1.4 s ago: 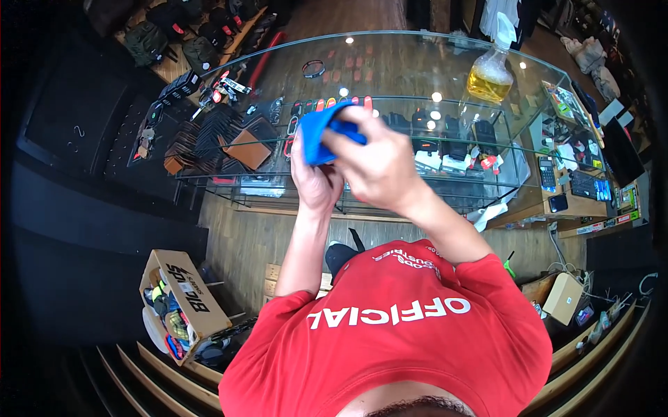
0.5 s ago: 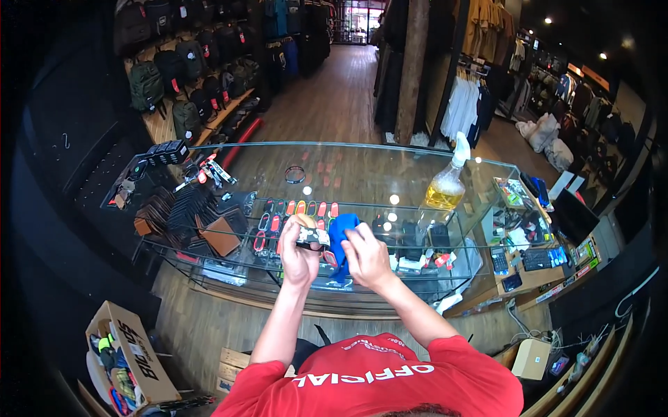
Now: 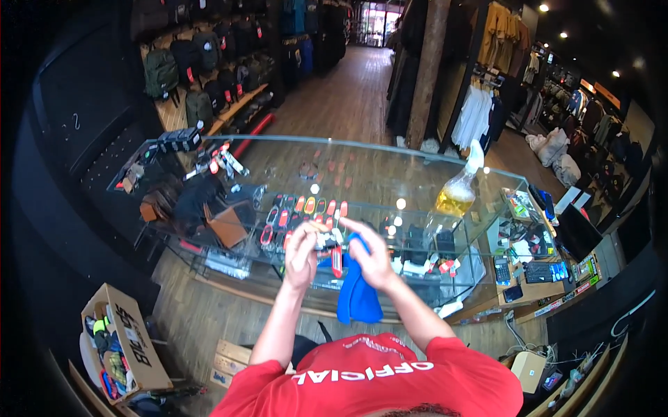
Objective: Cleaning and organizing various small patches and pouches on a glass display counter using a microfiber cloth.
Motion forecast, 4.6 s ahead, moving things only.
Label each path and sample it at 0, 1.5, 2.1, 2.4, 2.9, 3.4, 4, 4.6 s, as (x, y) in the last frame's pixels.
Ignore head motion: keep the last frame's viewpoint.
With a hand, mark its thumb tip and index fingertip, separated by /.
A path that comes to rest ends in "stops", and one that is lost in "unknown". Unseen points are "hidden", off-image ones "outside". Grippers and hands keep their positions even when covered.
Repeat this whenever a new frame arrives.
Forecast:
blue microfiber cloth: (358, 287) (353, 224) (372, 195) (312, 178) (283, 148) (290, 184) (318, 202) (343, 227)
black printed wristband with red tag: (327, 240) (324, 172) (290, 142) (283, 142) (273, 161) (274, 164) (316, 179) (344, 205)
left hand: (313, 233)/(322, 237) (325, 187)/(323, 166) (278, 130)/(291, 127) (278, 131)/(290, 131) (271, 144)/(284, 146) (261, 153)/(270, 161) (316, 186)/(308, 185) (335, 203)/(345, 208)
right hand: (351, 243)/(346, 219) (403, 198)/(394, 192) (425, 142)/(415, 140) (288, 147)/(283, 124) (277, 160)/(273, 135) (292, 178)/(291, 161) (331, 185)/(331, 167) (359, 198)/(361, 187)

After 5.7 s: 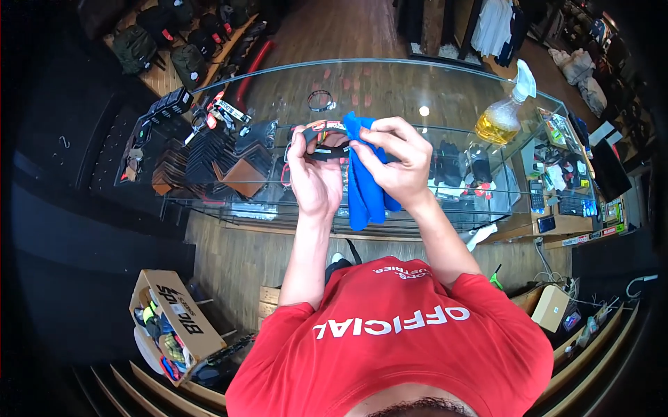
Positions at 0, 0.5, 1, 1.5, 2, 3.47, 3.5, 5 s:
blue microfiber cloth: (365, 179) (350, 163) (352, 172) (337, 176) (346, 184) (401, 178) (395, 175) (424, 104)
black printed wristband with red tag: (327, 141) (308, 112) (306, 121) (297, 124) (312, 110) (380, 154) (391, 157) (346, 224)
left hand: (294, 135)/(315, 128) (280, 120)/(300, 107) (306, 110)/(314, 123) (282, 100)/(290, 111) (296, 99)/(298, 109) (373, 176)/(375, 141) (373, 181)/(378, 147) (268, 181)/(275, 170)
right hand: (360, 147)/(364, 130) (326, 119)/(340, 98) (326, 128)/(330, 115) (318, 129)/(301, 107) (338, 140)/(336, 127) (406, 179)/(405, 171) (404, 182)/(402, 174) (345, 204)/(337, 210)

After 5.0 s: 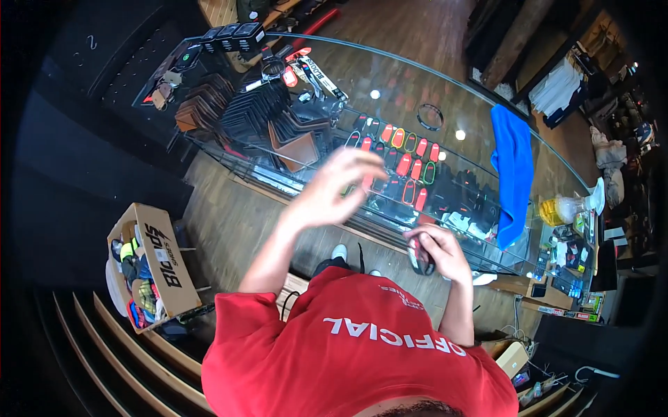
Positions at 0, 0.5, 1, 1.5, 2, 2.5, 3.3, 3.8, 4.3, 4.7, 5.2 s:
blue microfiber cloth: (512, 172) (512, 172) (512, 172) (506, 152) (516, 179) (564, 265) (473, 354) (453, 347) (473, 365) (474, 345) (460, 357)
black printed wristband with red tag: (421, 255) (488, 191) (458, 175) stops
black skull-and-crossbones wristband: hidden (263, 79) (230, 77) (253, 112) (331, 136) (495, 277) (491, 342) (445, 341) (472, 329) (477, 309) (458, 312)
left hand: (362, 186)/(377, 177) (266, 78)/(267, 74) (224, 70)/(229, 63) (242, 111)/(258, 87) (313, 142)/(333, 102) (492, 319)/(484, 232) (476, 380)/(475, 323) (438, 377)/(433, 322) (453, 370)/(462, 313) (459, 343)/(463, 293) (442, 338)/(441, 286)
right hand: (424, 234)/(410, 235) (497, 188)/(495, 185) (539, 155)/(539, 162) (524, 137)/(522, 134) (543, 138)/(527, 130) (590, 204)/(578, 199) (487, 317)/(501, 315) (454, 332)/(469, 324) (479, 324)/(493, 320) (477, 313)/(487, 311) (476, 313)/(483, 306)

